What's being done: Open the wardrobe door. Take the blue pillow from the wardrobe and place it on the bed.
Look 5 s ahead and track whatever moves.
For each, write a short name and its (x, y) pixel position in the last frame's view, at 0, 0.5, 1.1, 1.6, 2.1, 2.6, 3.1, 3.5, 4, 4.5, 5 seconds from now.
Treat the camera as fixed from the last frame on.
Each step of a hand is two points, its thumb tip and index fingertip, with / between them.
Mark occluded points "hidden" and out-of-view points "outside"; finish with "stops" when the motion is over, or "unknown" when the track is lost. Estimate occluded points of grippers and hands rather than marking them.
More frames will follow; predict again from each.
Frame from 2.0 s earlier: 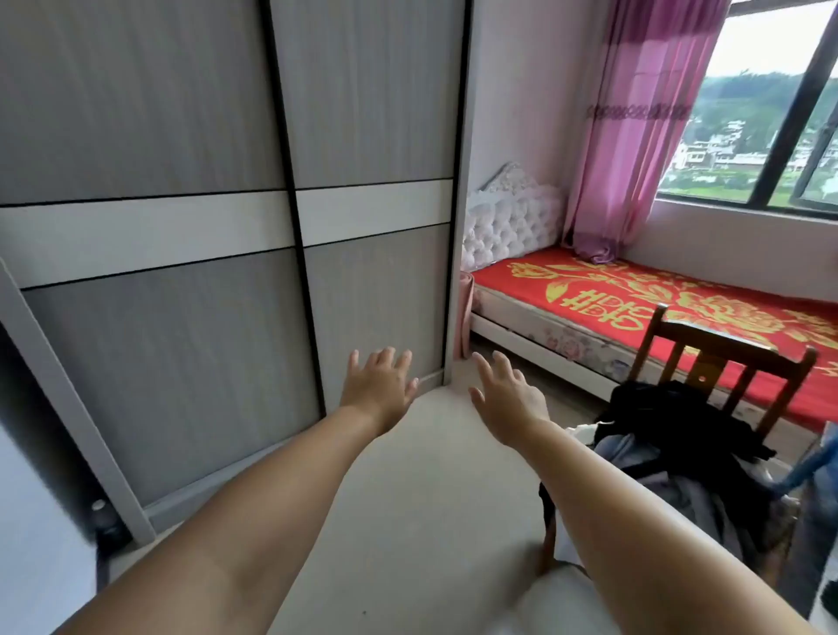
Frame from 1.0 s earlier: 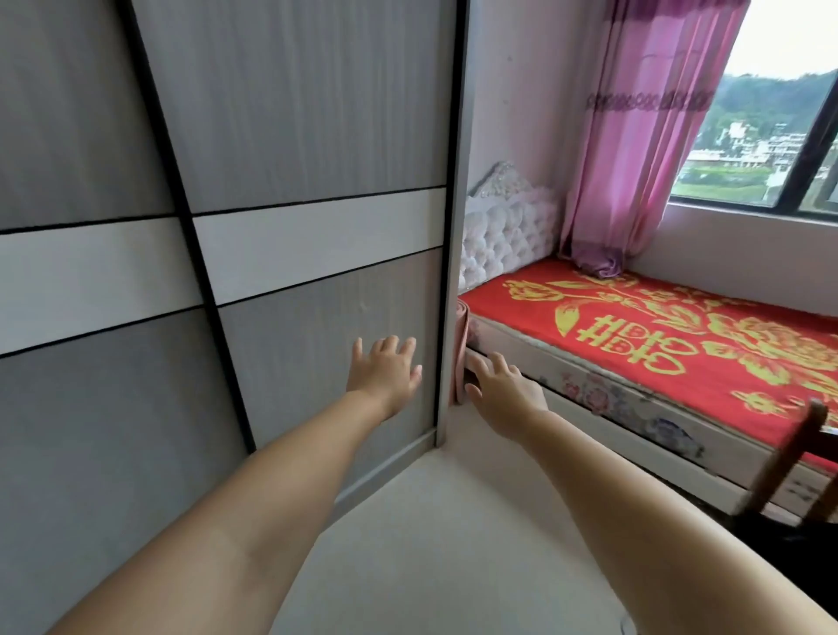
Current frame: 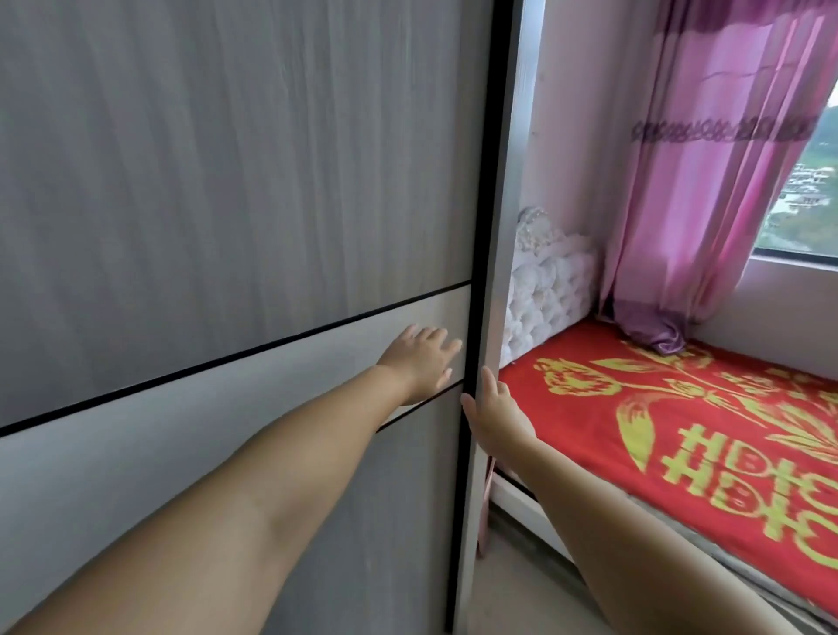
grey sliding wardrobe door: (275, 327) (319, 301) (272, 328) (84, 398) outside outside hidden outside outside hidden hidden
blue pillow: hidden hidden hidden hidden (301, 534) (301, 534) (301, 534) (301, 534) (301, 534) (301, 534) (278, 553)
left hand: (450, 365)/(455, 336) (466, 317)/(478, 302) (437, 325)/(453, 308) (324, 377)/(336, 353) (140, 440)/(144, 446) outside outside (151, 489)/(156, 476) (267, 542)/(270, 520) (268, 535)/(263, 514) (246, 575)/(230, 540)
right hand: (466, 391)/(484, 365) (454, 341)/(471, 349) (433, 356)/(451, 354) (333, 407)/(348, 400) (158, 495)/(176, 492) outside outside (203, 475)/(218, 474) (326, 512)/(323, 479) (309, 501)/(305, 480) (302, 532)/(288, 502)

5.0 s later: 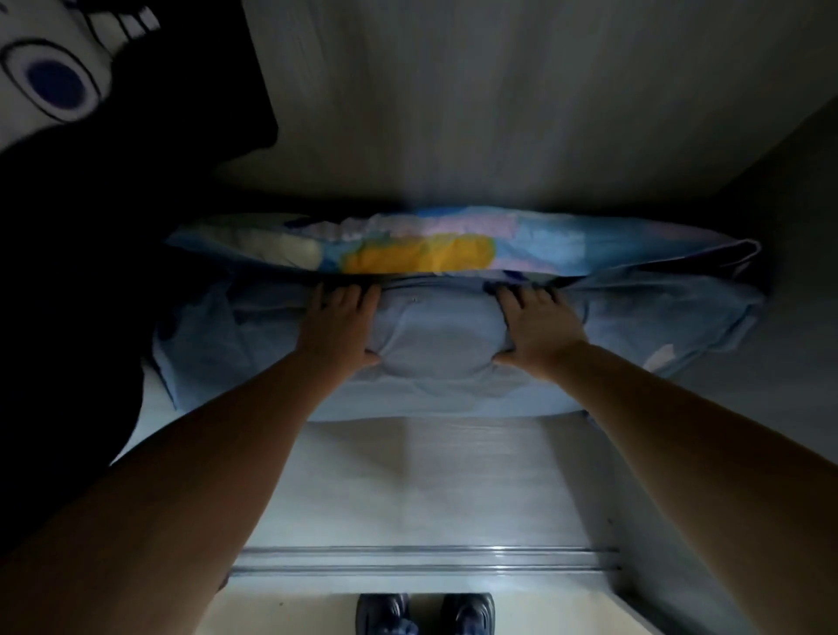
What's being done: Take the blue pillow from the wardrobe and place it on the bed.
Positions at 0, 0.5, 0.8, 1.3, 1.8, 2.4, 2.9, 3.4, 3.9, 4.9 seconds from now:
blue pillow: (439, 347) (453, 412) (490, 444) outside hidden hidden hidden hidden hidden hidden
left hand: (374, 359)/(372, 285) (361, 370)/(358, 352) (355, 403)/(362, 334) outside/(341, 547) unknown
right hand: (491, 357)/(494, 281) (511, 362)/(488, 336) (610, 399)/(600, 390) unknown

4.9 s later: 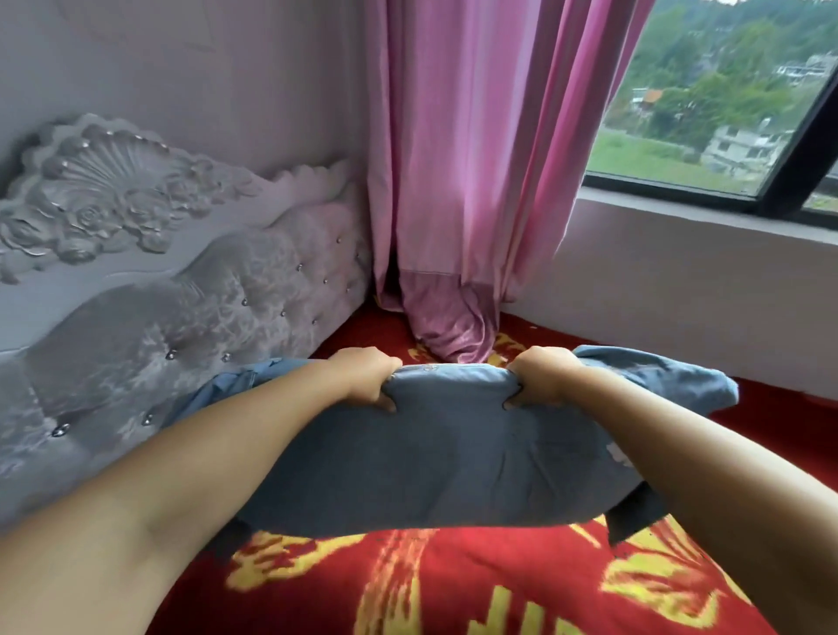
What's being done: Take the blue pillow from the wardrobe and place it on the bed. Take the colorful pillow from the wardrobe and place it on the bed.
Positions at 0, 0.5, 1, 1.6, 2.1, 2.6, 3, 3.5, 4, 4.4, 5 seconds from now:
blue pillow: (452, 452) (492, 341) (410, 312) (403, 279) (378, 342) (389, 330) (385, 338) (379, 360) stops
left hand: (394, 410)/(383, 383) (441, 322)/(430, 305) (366, 299)/(363, 294) (374, 277)/(369, 278) (329, 330)/(319, 324) (389, 334)/(380, 318) (399, 349)/(392, 336) (326, 308)/(320, 295) (245, 222)/(243, 211) (274, 233)/(272, 224) (336, 282)/(324, 266)
right hand: (503, 405)/(512, 384) (530, 303)/(534, 296) (438, 274)/(447, 263) (403, 233)/(403, 227) (357, 308)/(347, 299) (387, 284)/(386, 270) (393, 294)/(395, 283) (393, 273)/(395, 270) (330, 216)/(338, 198) (358, 225)/(368, 201) (407, 275)/(402, 242)

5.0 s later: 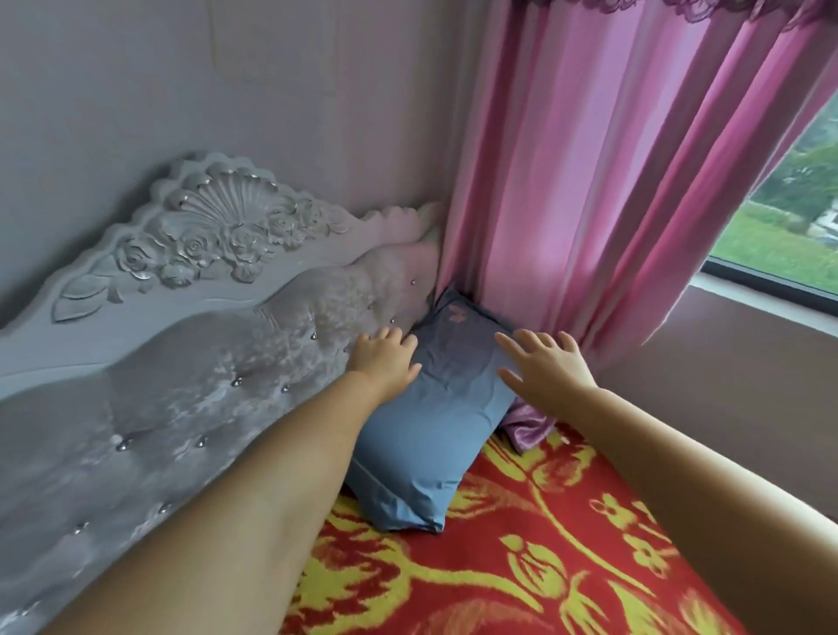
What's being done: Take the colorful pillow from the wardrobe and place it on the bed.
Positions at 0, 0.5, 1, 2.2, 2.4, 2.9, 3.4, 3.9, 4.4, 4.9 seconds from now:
left hand: (418, 360)/(407, 337) (217, 419)/(222, 385) (86, 528)/(100, 470) unknown
right hand: (497, 370)/(497, 330) (350, 443)/(369, 402) (222, 520)/(259, 459) unknown

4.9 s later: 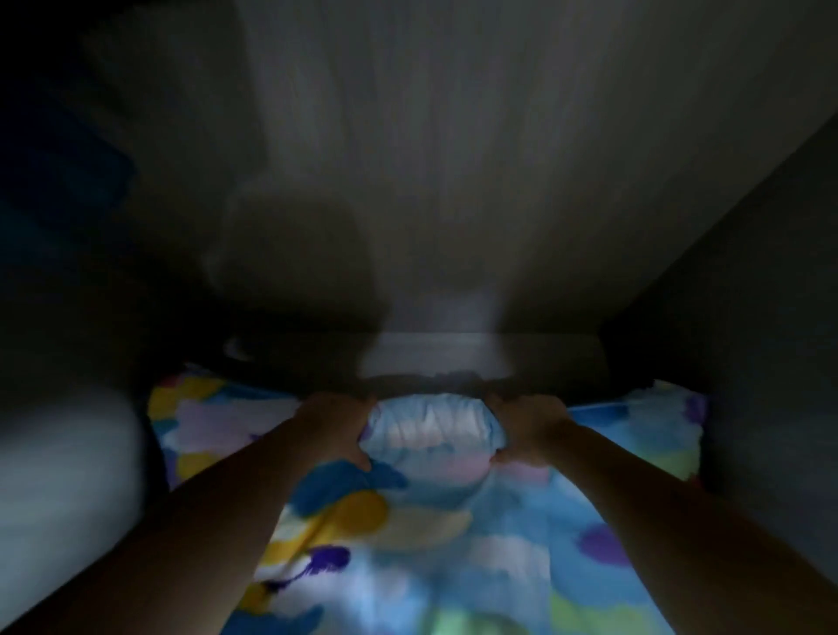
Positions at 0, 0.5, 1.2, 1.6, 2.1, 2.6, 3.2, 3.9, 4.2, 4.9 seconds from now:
colorful patterned pillow: (432, 511) outside hidden hidden hidden hidden hidden outside outside outside
left hand: (368, 469)/(363, 422) (425, 514)/(439, 433) unknown
right hand: (487, 458)/(485, 397) outside unknown

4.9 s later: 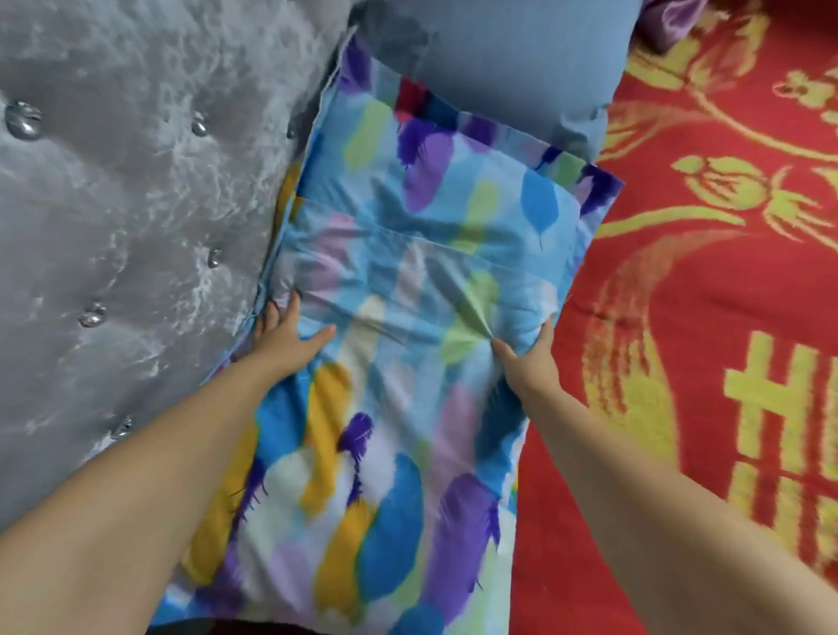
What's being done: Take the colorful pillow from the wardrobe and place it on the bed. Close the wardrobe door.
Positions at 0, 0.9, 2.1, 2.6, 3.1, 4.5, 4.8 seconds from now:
colorful patterned pillow: (399, 367) (421, 387) (421, 387) (421, 387) hidden hidden hidden
left hand: (332, 330)/(290, 293) (370, 464)/(298, 361) unknown
right hand: (493, 341)/(547, 319) (655, 385)/(647, 233) unknown

